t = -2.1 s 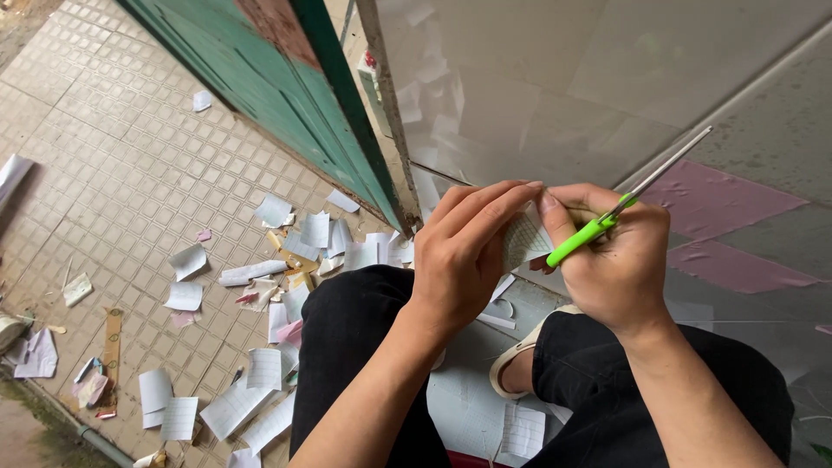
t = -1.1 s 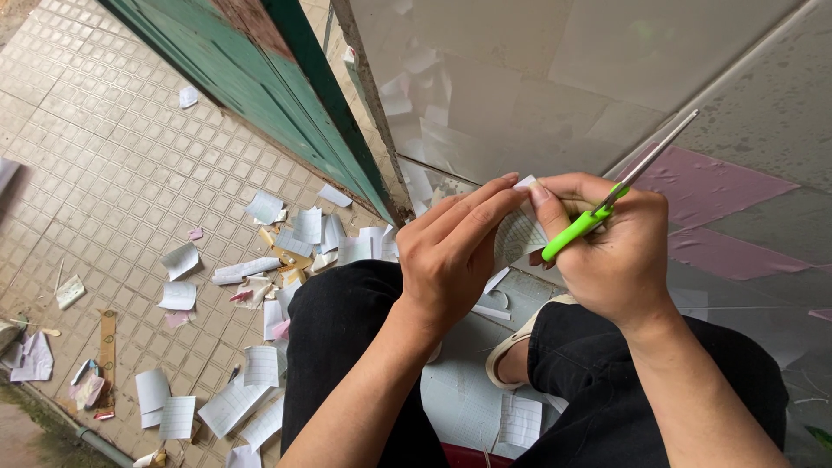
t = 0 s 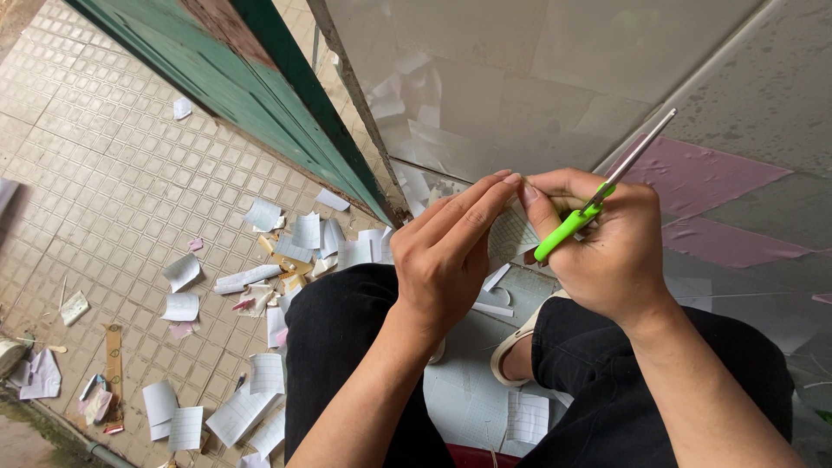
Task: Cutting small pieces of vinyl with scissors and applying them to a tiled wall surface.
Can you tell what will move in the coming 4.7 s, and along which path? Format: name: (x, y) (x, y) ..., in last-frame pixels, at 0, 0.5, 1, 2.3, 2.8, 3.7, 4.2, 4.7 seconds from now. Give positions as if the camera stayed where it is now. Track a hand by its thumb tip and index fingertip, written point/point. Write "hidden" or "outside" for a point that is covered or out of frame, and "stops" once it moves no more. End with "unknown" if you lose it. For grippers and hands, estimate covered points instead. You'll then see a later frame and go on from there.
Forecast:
green-handled scissors: (598, 199) (599, 198) (598, 199) (588, 206) (588, 204) (582, 210) (572, 217) (602, 188)
translucent vinyl piece: (510, 234) (511, 233) (511, 234) (519, 242) (516, 242) (514, 245) (514, 256) (514, 255)
grid-printed backing paper: (510, 234) (511, 233) (511, 234) (519, 242) (516, 242) (514, 245) (514, 256) (514, 255)
left hand: (494, 196)/(522, 186) (495, 196)/(523, 185) (497, 197)/(523, 185) (511, 202)/(524, 192) (505, 203)/(516, 191) (501, 201)/(514, 198) (505, 206)/(508, 202) (497, 204)/(497, 212)
right hand: (528, 186)/(512, 192) (529, 188)/(514, 196) (533, 188)/(515, 200) (539, 195)/(521, 199) (537, 196)/(519, 200) (531, 200)/(511, 203) (524, 215)/(512, 218) (526, 214)/(514, 235)

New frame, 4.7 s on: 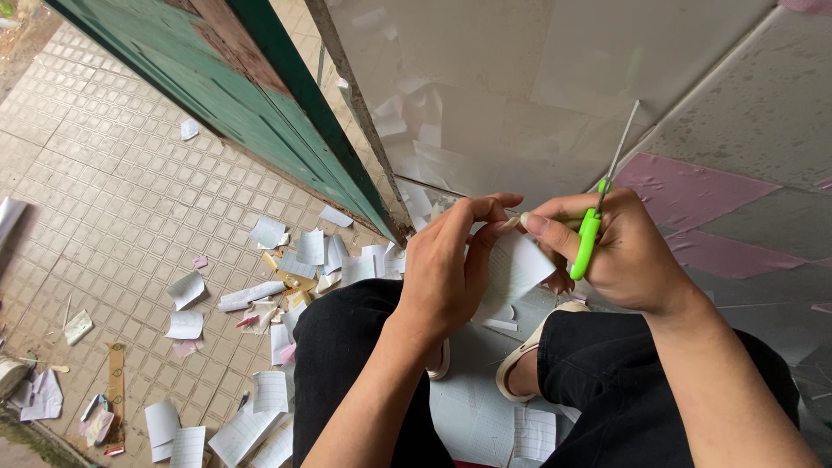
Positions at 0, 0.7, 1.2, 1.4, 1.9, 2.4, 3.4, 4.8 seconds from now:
green-handled scissors: (599, 202) (580, 215) (593, 264) (604, 272) (615, 267) (632, 320) (638, 211) (507, 153)
translucent vinyl piece: (517, 266) (478, 294) (451, 283) (453, 283) (462, 284) (474, 256) (509, 212) (397, 183)
grid-printed backing paper: (517, 266) (478, 294) (451, 283) (453, 283) (462, 284) (463, 257) (197, 313) hidden
left hand: (500, 218)/(500, 226) (489, 217)/(492, 236) (498, 231)/(500, 235) (501, 218)/(532, 188) (505, 237)/(520, 215) (463, 207)/(487, 192) (136, 333)/(147, 337) (373, 186)/(369, 175)
right hand: (528, 228)/(517, 248) (510, 215)/(499, 243) (485, 251)/(498, 213) (489, 245)/(506, 219) (501, 233)/(513, 234) (512, 257)/(519, 252) (534, 188)/(535, 199) (417, 164)/(420, 161)

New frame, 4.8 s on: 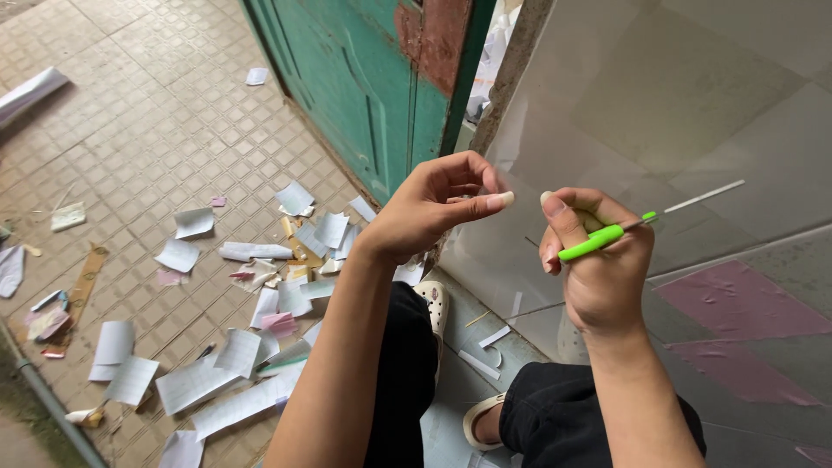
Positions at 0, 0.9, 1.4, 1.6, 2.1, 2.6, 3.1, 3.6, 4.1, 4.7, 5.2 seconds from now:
green-handled scissors: (637, 221) (614, 261) (605, 282) (605, 282) (609, 284) (612, 288) (611, 286) (613, 288) (615, 287) (604, 255) (566, 216)
translucent vinyl piece: (523, 208) (515, 167) (521, 180) (521, 183) (524, 183) (523, 184) (520, 185) (527, 186) (529, 183) (537, 169) (543, 174)
left hand: (507, 202)/(500, 192) (514, 143)/(500, 120) (540, 140)/(522, 131) (545, 137)/(524, 137) (549, 138)/(529, 134) (546, 132)/(527, 134) (542, 132)/(521, 138) (545, 130)/(526, 133) (546, 126)/(531, 128) stops
right hand: (545, 198)/(547, 197) (540, 228)/(542, 224) (538, 247)/(535, 247) (536, 247)/(532, 247) (537, 248)/(534, 248) (544, 251)/(538, 250) (544, 251)/(539, 249) (546, 253)/(541, 250) (547, 256)/(542, 249) (544, 220)/(560, 189) (553, 214)/(579, 137)

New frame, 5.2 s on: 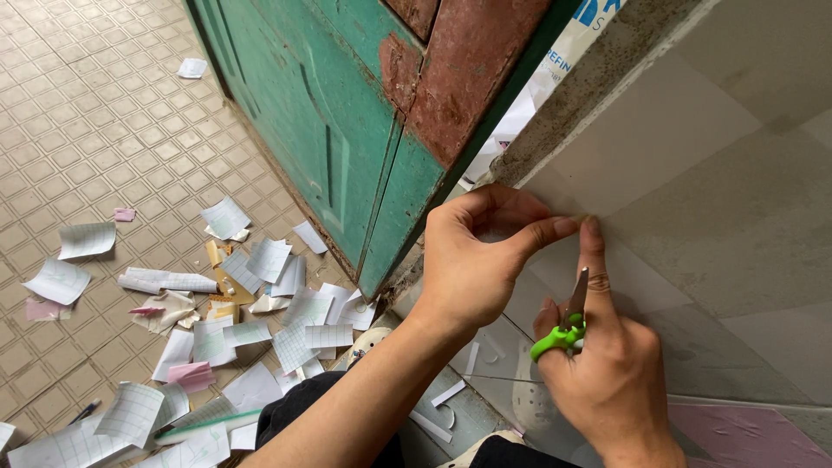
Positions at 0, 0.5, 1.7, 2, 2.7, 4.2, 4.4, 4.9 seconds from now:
green-handled scissors: (573, 322) (566, 316) (567, 315) (569, 316) (598, 325) (599, 313) (598, 314) (589, 307)
translucent vinyl piece: (553, 273) (549, 273) (544, 272) (544, 273) (537, 264) (528, 254) stops
left hand: (574, 222)/(551, 218) (572, 220)/(550, 216) (529, 194)/(546, 212) (535, 209)/(545, 219) (534, 217)/(534, 215) (555, 209)/(498, 197) (576, 212)/(491, 207) (572, 217)/(496, 217)
right hand: (553, 312)/(596, 230) (551, 322)/(599, 229) (554, 312)/(592, 227) (554, 313)/(598, 229) (532, 288)/(540, 261) (526, 276)/(527, 296) (525, 274)/(526, 294) (519, 269)/(519, 288)

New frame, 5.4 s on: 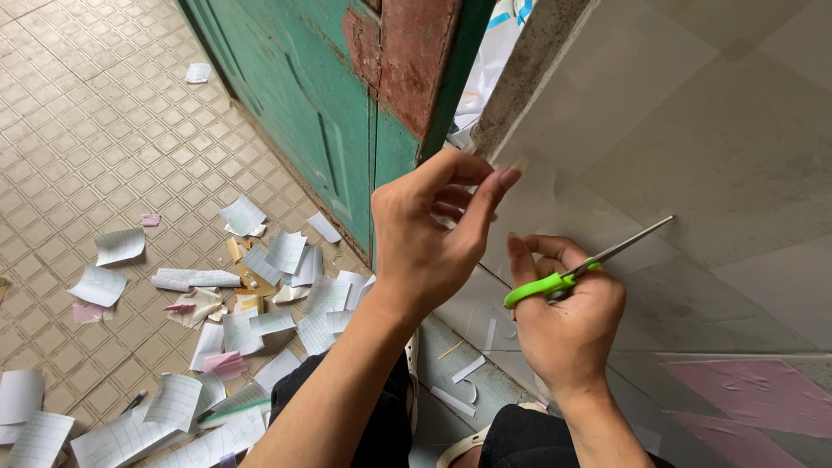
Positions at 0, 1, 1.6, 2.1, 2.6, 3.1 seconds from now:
green-handled scissors: (582, 269) (586, 269) (587, 271) (589, 269) (629, 282) (713, 356)
translucent vinyl piece: (517, 217) (517, 224) (527, 223) (526, 215) (514, 222) (508, 242)
left hand: (513, 172)/(492, 195) (561, 188)/(469, 183) (562, 175)/(489, 154) (533, 155)/(495, 162) (527, 181)/(488, 166) (525, 208)/(472, 196)
right hand: (508, 239)/(513, 255) (514, 242)/(516, 258) (517, 243)/(519, 257) (518, 236)/(518, 251) (550, 244)/(553, 253) (641, 285)/(640, 300)

